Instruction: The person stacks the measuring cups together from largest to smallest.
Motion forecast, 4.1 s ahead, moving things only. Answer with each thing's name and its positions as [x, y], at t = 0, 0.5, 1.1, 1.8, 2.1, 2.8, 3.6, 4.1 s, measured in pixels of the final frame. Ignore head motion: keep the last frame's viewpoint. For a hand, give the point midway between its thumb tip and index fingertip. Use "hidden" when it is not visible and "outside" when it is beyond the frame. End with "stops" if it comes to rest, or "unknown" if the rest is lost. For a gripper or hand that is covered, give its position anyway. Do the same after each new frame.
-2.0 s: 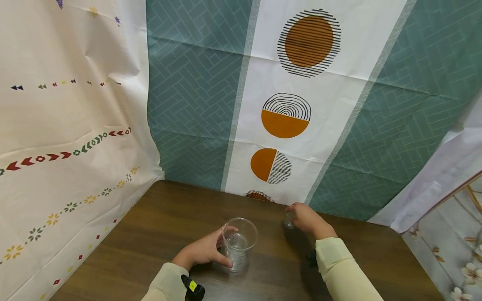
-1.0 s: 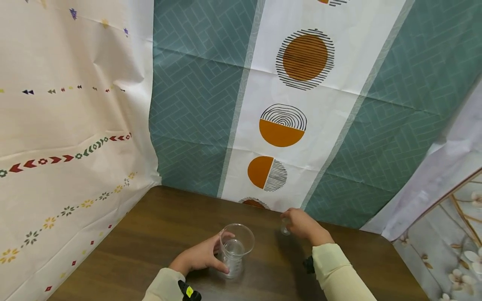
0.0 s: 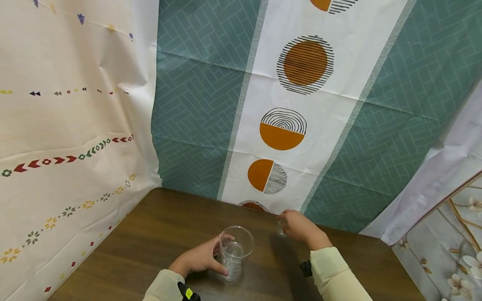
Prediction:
small clear measuring cup: [282, 227] [280, 228] [277, 227] [274, 227] [273, 226] [271, 227] [269, 228] [266, 228]
right hand: [278, 225] [276, 225] [272, 225] [269, 224] [268, 224] [266, 225] [264, 224] [261, 225]

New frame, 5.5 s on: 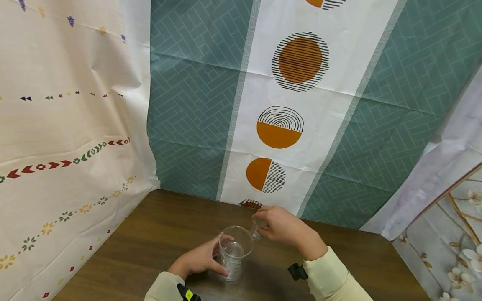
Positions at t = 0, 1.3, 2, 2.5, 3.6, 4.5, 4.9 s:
small clear measuring cup: [258, 229] [243, 237] [235, 242] [232, 247] [230, 250] stops
right hand: [252, 226] [239, 233] [230, 240] [227, 245] [226, 250] stops

